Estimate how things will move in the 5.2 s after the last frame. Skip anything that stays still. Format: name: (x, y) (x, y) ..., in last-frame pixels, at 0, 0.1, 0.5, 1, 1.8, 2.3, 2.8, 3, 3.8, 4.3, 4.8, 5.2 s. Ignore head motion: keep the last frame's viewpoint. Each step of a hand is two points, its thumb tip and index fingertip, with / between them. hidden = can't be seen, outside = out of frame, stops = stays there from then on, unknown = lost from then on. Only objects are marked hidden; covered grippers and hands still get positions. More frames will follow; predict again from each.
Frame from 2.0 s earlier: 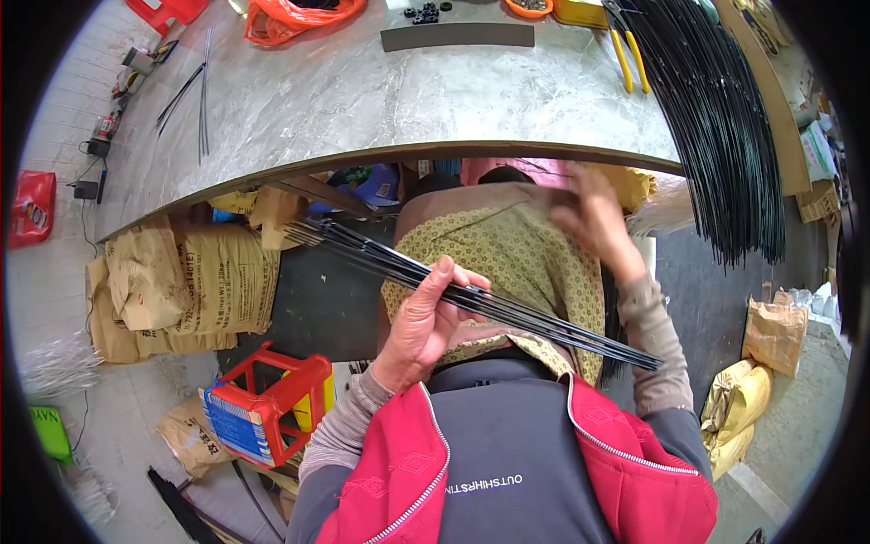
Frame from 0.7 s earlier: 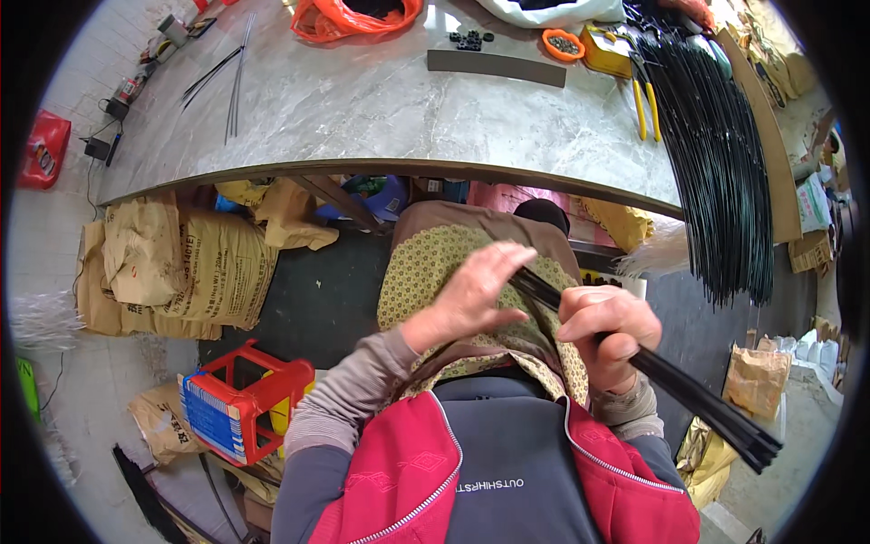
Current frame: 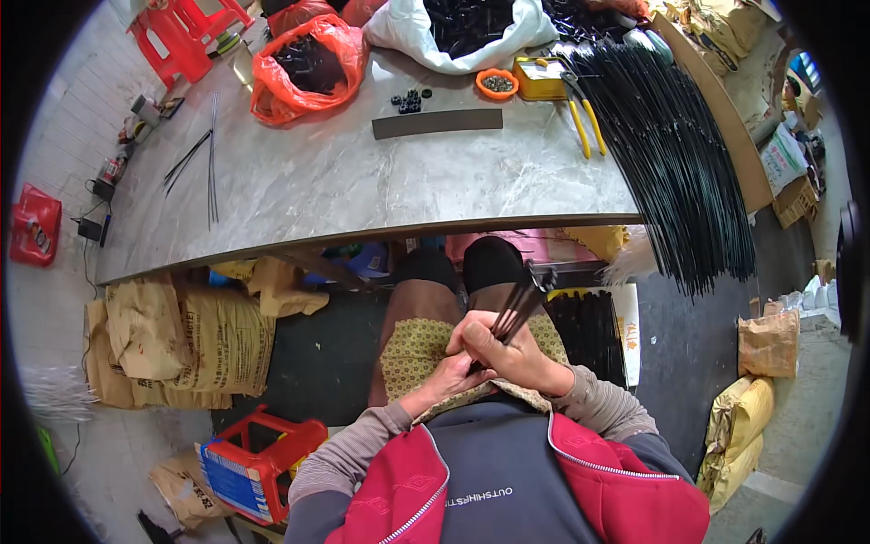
bundle of black umbrella ribs: (508, 321) (504, 307) (478, 296) (472, 292) (462, 280) (460, 283) (466, 287) (464, 279) stops
left hand: (493, 374)/(492, 353) (487, 371)/(489, 349) (444, 240)/(452, 204) (465, 233)/(478, 215) (442, 199)/(458, 171) (458, 204)/(460, 202) (457, 236)/(443, 214) (446, 211)/(427, 199) (443, 218)/(438, 205) (443, 213)/(440, 205) (451, 213)/(448, 190) (466, 231)/(453, 189)
right hand: (465, 326)/(459, 350) (463, 316)/(458, 340) (443, 300)/(438, 325) (436, 308)/(432, 331) (474, 240)/(464, 217) (470, 245)/(471, 225) (476, 237)/(488, 221) (465, 210)/(482, 203) (473, 219)/(463, 206) (468, 222)/(466, 202) (484, 209)/(488, 173) (475, 218)/(467, 193)

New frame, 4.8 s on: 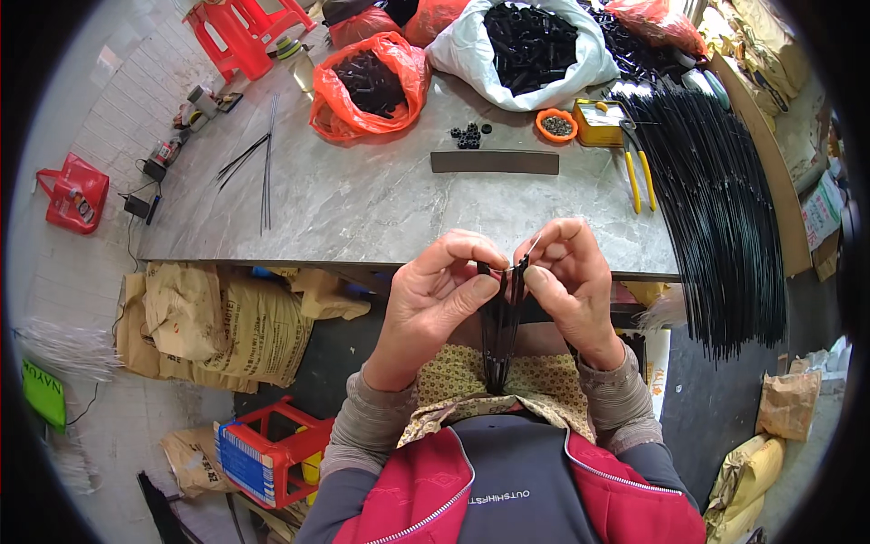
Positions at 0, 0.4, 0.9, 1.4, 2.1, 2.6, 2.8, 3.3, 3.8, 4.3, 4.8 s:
bundle of black umbrella ribs: (500, 330) (499, 334) (505, 324) (501, 293) (481, 281) (478, 284) (475, 287) (489, 301) (505, 313) (499, 316) (493, 313)
round black plastic hub: (487, 129) (487, 129) (487, 129) (487, 129) (487, 129) (485, 128) (487, 129) (520, 162) (539, 192) (531, 188) (506, 198)
left hand: (496, 282)/(496, 258) (508, 296)/(501, 256) (504, 282)/(501, 249) (489, 249)/(488, 227) (483, 247)/(483, 227) (483, 252)/(482, 228) (481, 254)/(480, 229) (488, 256)/(489, 237) (503, 261)/(501, 228) (503, 263)/(497, 227) (498, 259)/(486, 219)
right hand: (528, 273)/(536, 239) (518, 281)/(514, 257) (516, 271)/(514, 260) (508, 237)/(505, 227) (519, 166)/(530, 168) (491, 131)/(492, 124) (490, 134)/(493, 126) (529, 158)/(517, 148) (560, 192)/(535, 176) (545, 184)/(525, 171) (517, 192)/(504, 190)

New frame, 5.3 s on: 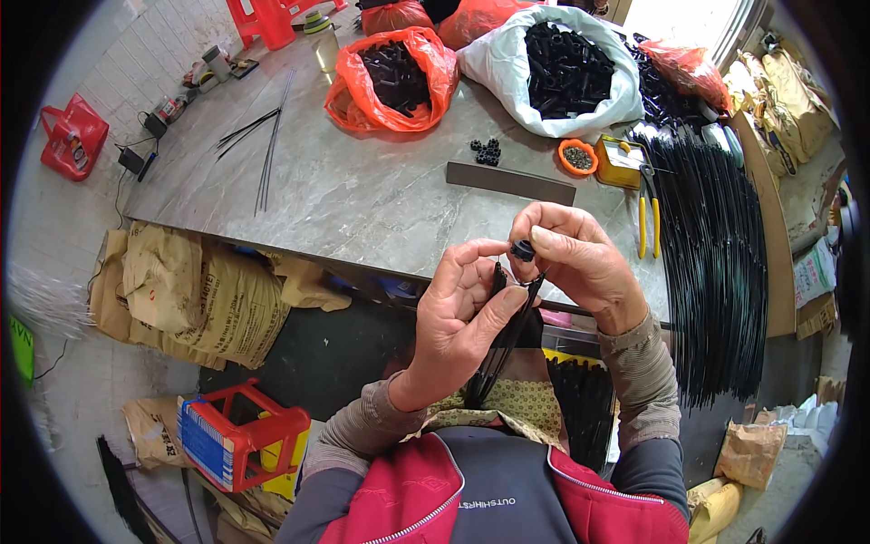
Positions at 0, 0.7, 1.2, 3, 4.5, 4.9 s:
bundle of black umbrella ribs: (499, 344) (496, 344) (499, 344) (486, 347) (516, 368) (528, 372)
round black plastic hub: (522, 250) (513, 267) (519, 269) (462, 280) (568, 296) (594, 314)
left hand: (520, 290)/(505, 242) (512, 291)/(492, 243) (512, 292)/(499, 249) (458, 295)/(460, 265) (554, 314)/(555, 242) (565, 322)/(564, 250)
right hand: (537, 228)/(520, 238) (526, 251)/(518, 252) (526, 258)/(522, 257) (466, 315)/(478, 300) (559, 312)/(569, 276) (583, 324)/(593, 295)

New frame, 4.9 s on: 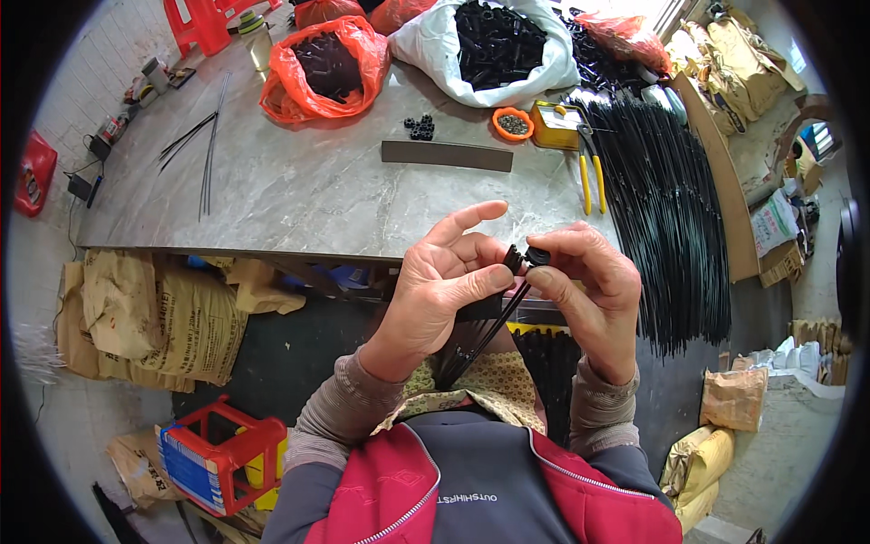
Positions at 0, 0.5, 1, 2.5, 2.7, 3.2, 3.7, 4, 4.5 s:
bundle of black umbrella ribs: (481, 330) (487, 329) (499, 329) (496, 332) (494, 332) (482, 326) (482, 329) (472, 335) (438, 301)
round black plastic hub: (537, 257) (544, 264) (552, 268) (553, 273) (549, 271) (513, 258) (477, 253) (449, 249) (440, 231)
left hand: (510, 274)/(501, 206) (523, 279)/(511, 219) (530, 283)/(531, 260) (533, 283)/(534, 261) (529, 279)/(533, 262) (487, 267)/(513, 258) (483, 275)/(461, 234) (461, 265)/(440, 235) (433, 238)/(438, 214)
right hand: (530, 274)/(535, 243) (542, 281)/(540, 248) (544, 284)/(548, 252) (549, 291)/(549, 261) (546, 284)/(545, 257) (510, 281)/(499, 251) (472, 282)/(469, 262) (438, 306)/(447, 264) (399, 329)/(400, 350)

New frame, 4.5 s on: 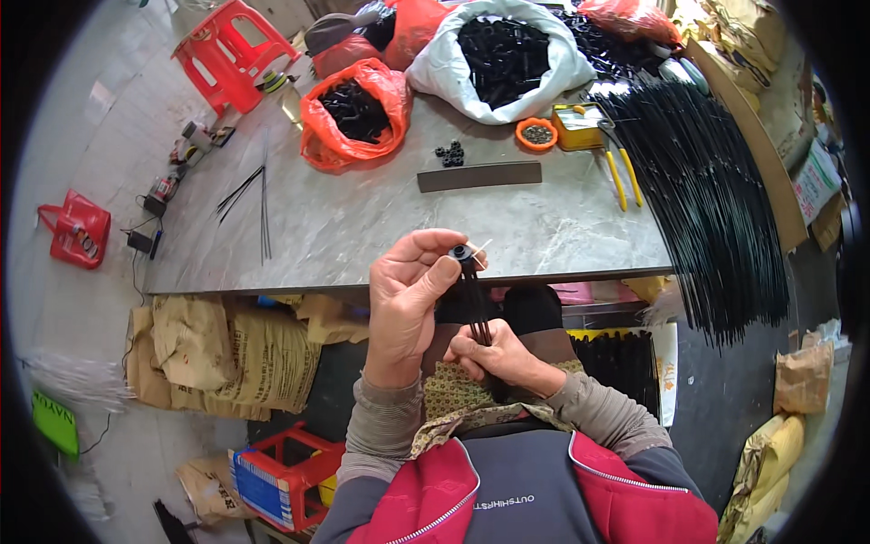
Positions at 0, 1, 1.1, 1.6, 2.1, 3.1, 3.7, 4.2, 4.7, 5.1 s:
bundle of black umbrella ribs: (477, 316) (459, 335) (468, 337) (478, 331) (475, 304) (477, 293) (482, 318) (483, 340) (490, 342) (480, 335)
round black plastic hub: (462, 253) (441, 263) (446, 264) (446, 265) (450, 247) (459, 243) (453, 252) (454, 272) (460, 277) (452, 272)
small round yellow fruit: (578, 110) (578, 110) (578, 110) (578, 110) (578, 110) (579, 107) (575, 108) (573, 237) (588, 535) hidden
left hand: (454, 260)/(460, 237) (453, 274)/(444, 247) (458, 273)/(449, 247) (456, 275)/(445, 249) (461, 254)/(453, 237) (468, 257)/(462, 233) (466, 263)/(458, 241) (466, 283)/(457, 257) (472, 291)/(461, 261) (465, 287)/(455, 258)
right hand: (449, 345)/(453, 365) (486, 300)/(488, 254) (477, 295)/(482, 249) (471, 277)/(476, 259) (534, 197)/(534, 194) (581, 109)/(591, 110) (586, 109)/(569, 109) (574, 232)/(560, 246) outside (594, 477)/(564, 456)

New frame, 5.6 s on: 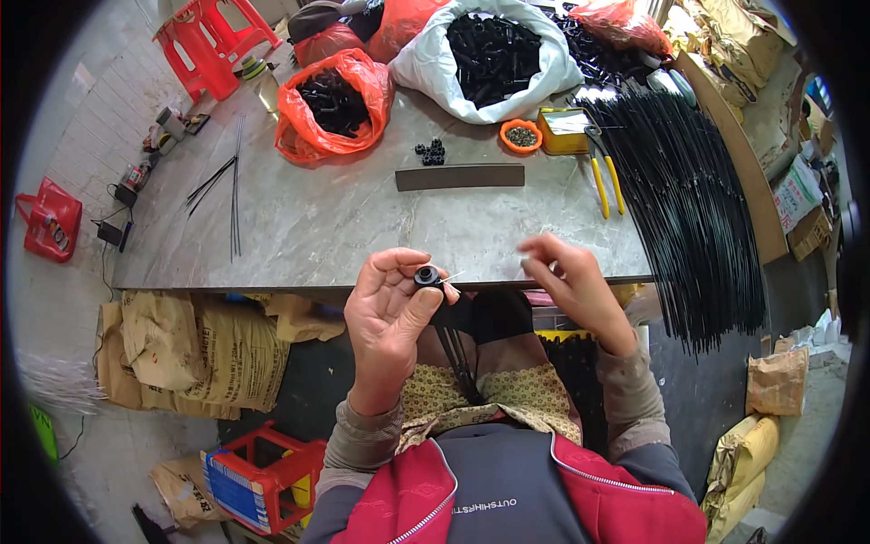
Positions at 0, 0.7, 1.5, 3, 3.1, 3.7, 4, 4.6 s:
bundle of black umbrella ribs: (451, 347) (439, 344) (451, 353) (449, 344) (448, 345) (450, 345) (445, 349) (453, 366)
round black plastic hub: (427, 276) (410, 284) (414, 294) (427, 281) (420, 281) (413, 290) (411, 293) (440, 308)
yellow-handled pliers: (602, 169) (602, 169) (602, 169) (602, 169) (602, 169) (603, 161) (616, 171) (538, 325)
left hand: (438, 291)/(421, 254) (421, 299)/(406, 264) (426, 309)/(414, 276) (438, 295)/(426, 266) (431, 295)/(420, 268) (427, 305)/(414, 276) (426, 307)/(415, 278) (455, 323)/(440, 292)
right hand: (533, 261)/(530, 260) (555, 296)/(546, 291) (532, 202)/(534, 194) (515, 370)/(536, 349) (511, 377)/(526, 359) (593, 179)/(613, 168) (604, 174)/(607, 175) (545, 351)/(539, 320)

